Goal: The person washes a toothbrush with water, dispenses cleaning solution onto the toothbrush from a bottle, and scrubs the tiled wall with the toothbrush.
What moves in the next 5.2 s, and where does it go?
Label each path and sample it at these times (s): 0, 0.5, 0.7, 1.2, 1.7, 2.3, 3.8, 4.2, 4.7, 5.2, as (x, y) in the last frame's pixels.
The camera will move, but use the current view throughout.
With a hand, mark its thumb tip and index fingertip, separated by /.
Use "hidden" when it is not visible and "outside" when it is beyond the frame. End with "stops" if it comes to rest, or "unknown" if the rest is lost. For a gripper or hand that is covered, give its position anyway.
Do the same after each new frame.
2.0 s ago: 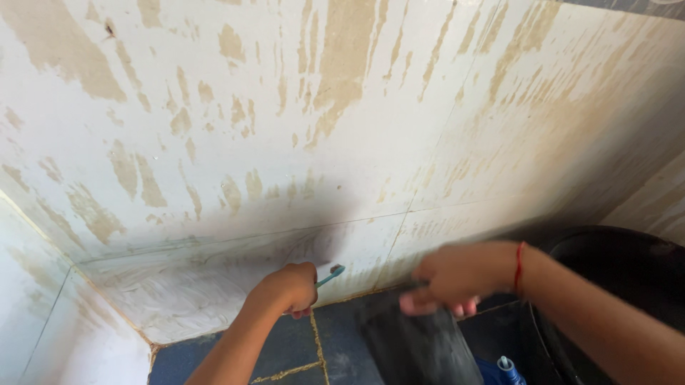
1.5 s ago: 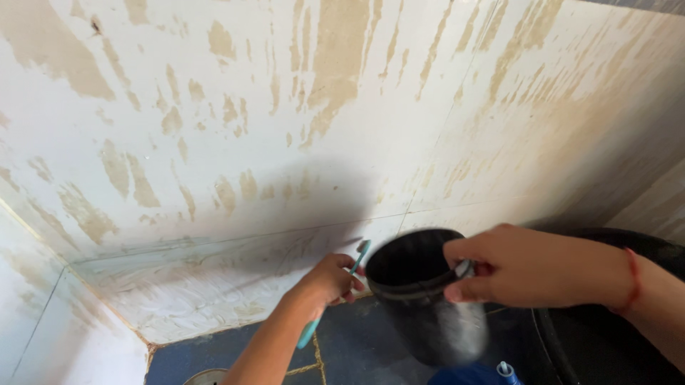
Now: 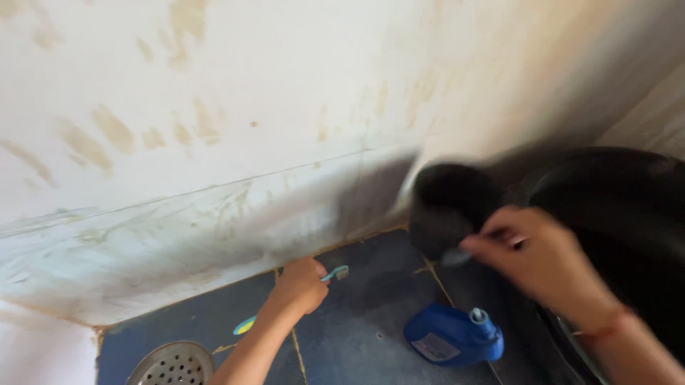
teal and yellow toothbrush: (293, 298) (443, 246) (545, 299) (562, 341) (544, 354) (561, 360) (287, 280) (287, 281) (305, 290) (312, 299)
black plastic mug: (456, 212) (666, 288) outside outside outside (586, 320) (437, 203) (442, 205) (436, 207) (437, 199)
left hand: (318, 287)/(324, 282) (468, 247)/(463, 247) (589, 302)/(588, 300) outside/(591, 341) outside/(570, 350) outside/(588, 349) (335, 268)/(318, 283) (338, 268)/(319, 282) (324, 268)/(354, 244) (357, 233)/(355, 253)
right hand: (471, 246)/(486, 239) (657, 329)/outside outside outside outside (588, 349)/(594, 339) (459, 266)/(478, 232) (455, 263)/(479, 230) (446, 266)/(470, 229) (449, 255)/(475, 221)

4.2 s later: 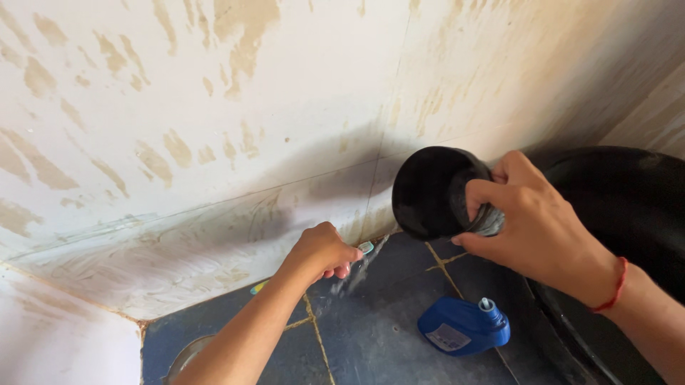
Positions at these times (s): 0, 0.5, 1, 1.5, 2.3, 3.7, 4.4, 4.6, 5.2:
teal and yellow toothbrush: (316, 267) (331, 277) (336, 285) (355, 278) (347, 294) (421, 285) (340, 259) (326, 265) (323, 266)
black plastic mug: (445, 196) (441, 198) (442, 192) (423, 211) (429, 261) stops
blue cleaner bottle: (463, 326) (463, 326) (463, 326) (463, 326) (463, 326) (471, 320) (482, 256) (470, 246) (463, 242)
left hand: (359, 257)/(343, 268) (347, 257)/(372, 238) (375, 229)/(373, 245) (383, 260)/(389, 251) (369, 254)/(376, 259) (434, 287)/(435, 276) (355, 252)/(361, 248) (347, 251)/(351, 250) (343, 252)/(345, 249)
right hand: (457, 241)/(474, 214) (450, 244)/(467, 214) (452, 237)/(473, 209) (436, 248)/(456, 229) (473, 276)/(467, 263) (477, 324)/(488, 304) (463, 253)/(468, 192) (453, 255)/(449, 199) (444, 253)/(437, 198)

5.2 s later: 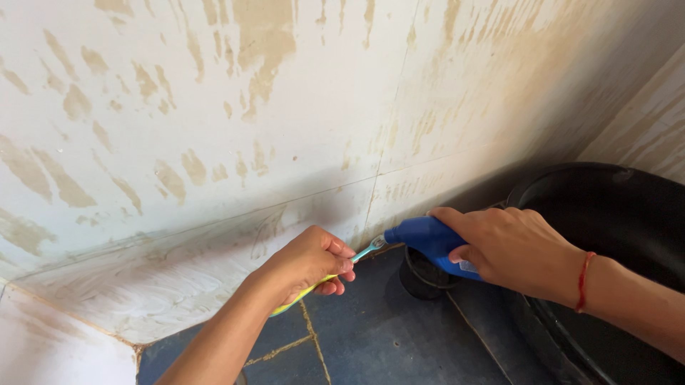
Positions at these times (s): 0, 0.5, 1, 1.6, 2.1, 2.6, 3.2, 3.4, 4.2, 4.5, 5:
blue cleaner bottle: (462, 248) (466, 246) (461, 244) (460, 243) (466, 244) (466, 243) (470, 244) (466, 246) (465, 251) (456, 264) (427, 281)
left hand: (349, 262)/(350, 259) (348, 264)/(350, 262) (345, 266)/(348, 263) (344, 269)/(345, 265) (346, 271)/(348, 266) (346, 271)/(348, 267) (345, 270)/(348, 265) (347, 272)/(349, 264) (347, 271)/(349, 264) (345, 257)/(347, 251) (350, 251)/(355, 246)
right hand: (445, 259)/(436, 208) (442, 258)/(428, 209) (438, 257)/(421, 211) (440, 259)/(419, 215) (448, 256)/(428, 214) (447, 257)/(427, 215) (452, 257)/(432, 213) (450, 259)/(429, 215) (452, 260)/(439, 212) (451, 256)/(447, 222) (440, 280)/(443, 260)

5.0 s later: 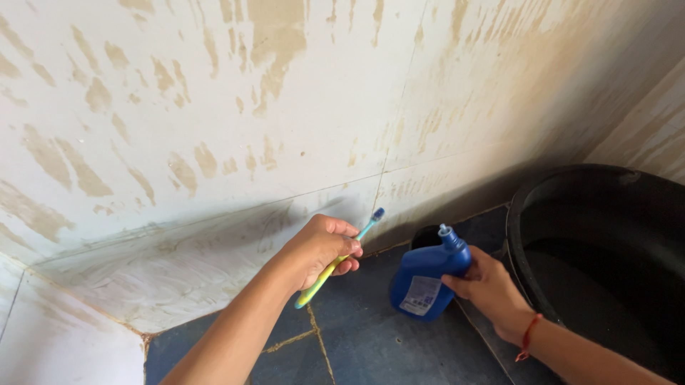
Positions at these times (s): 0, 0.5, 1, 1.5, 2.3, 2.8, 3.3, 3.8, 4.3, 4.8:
teal and yellow toothbrush: (338, 260) (344, 259) (332, 256) (317, 258) (282, 242) (284, 234) (287, 252) (261, 242) (266, 253) (290, 259)
blue cleaner bottle: (430, 278) (428, 291) (414, 294) stops
left hand: (355, 245)/(359, 241) (357, 247)/(357, 241) (343, 243)/(340, 236) (319, 243)/(316, 244) (246, 207)/(262, 193) (243, 200)/(257, 188) (252, 203)/(259, 196) (255, 196)/(261, 191) (256, 205)/(261, 199) (259, 206)/(263, 200)
right hand: (443, 276)/(447, 257) (442, 299)/(447, 282) (408, 280)/(403, 246) (308, 281)/(302, 282) (272, 249)/(249, 240) (272, 243)/(251, 243) (271, 258)/(255, 264) (225, 260)/(222, 252) (230, 262)/(223, 257) (274, 258)/(264, 258)

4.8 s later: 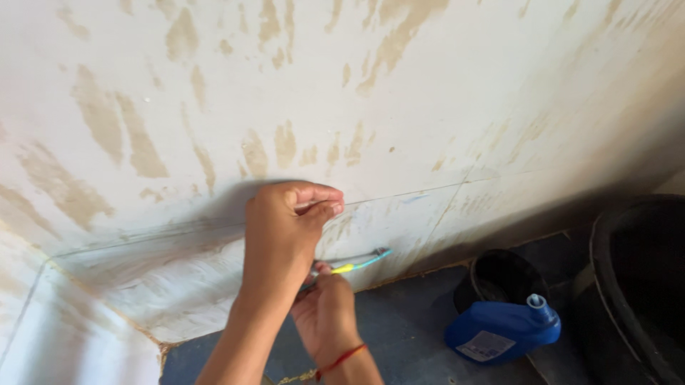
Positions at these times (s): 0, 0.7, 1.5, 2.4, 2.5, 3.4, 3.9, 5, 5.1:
teal and yellow toothbrush: (342, 269) (349, 284) (358, 283) (384, 262) (382, 276) (354, 289) (361, 283) (344, 299) (346, 294)
left hand: (334, 204)/(337, 197) (330, 213)/(336, 203) (326, 217)/(337, 206) (341, 246)/(345, 231) (340, 246)/(345, 229) (334, 249)/(345, 236) (333, 249)/(343, 237) (326, 292)/(319, 303) (328, 294)/(328, 300)
right hand: (324, 267)/(313, 266) (329, 281)/(330, 280) (339, 280)/(339, 282) (362, 264)/(363, 263) (363, 276)/(363, 279) (332, 294)/(334, 291) (343, 276)/(343, 284) (322, 298)/(306, 302) (328, 292)/(312, 294)

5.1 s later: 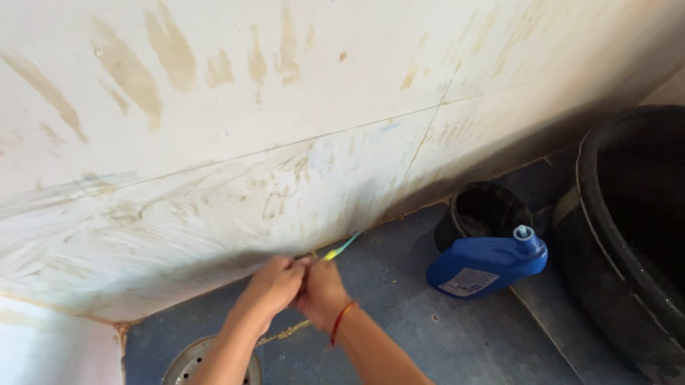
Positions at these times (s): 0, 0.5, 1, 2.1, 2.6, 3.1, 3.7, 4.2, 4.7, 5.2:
teal and yellow toothbrush: (326, 258) (309, 258) (302, 262) (288, 266) (266, 276) (282, 281) (289, 256) (267, 246) (261, 247) (276, 257)
left hand: (304, 260)/(307, 267) (284, 259)/(300, 262) (264, 273)/(278, 270) (247, 286)/(264, 283) (222, 298)/(239, 294) (251, 291)/(271, 299) (280, 259)/(282, 263) (261, 255)/(252, 265) (246, 265)/(242, 267) (258, 274)/(254, 277)
right hand: (306, 258)/(290, 262) (286, 261)/(271, 263) (264, 288)/(257, 287) (260, 274)/(247, 275) (233, 283)/(229, 284) (254, 290)/(245, 296) (336, 357)/(351, 343) (303, 262)/(296, 276) (265, 245)/(249, 256) (275, 255)/(260, 271)

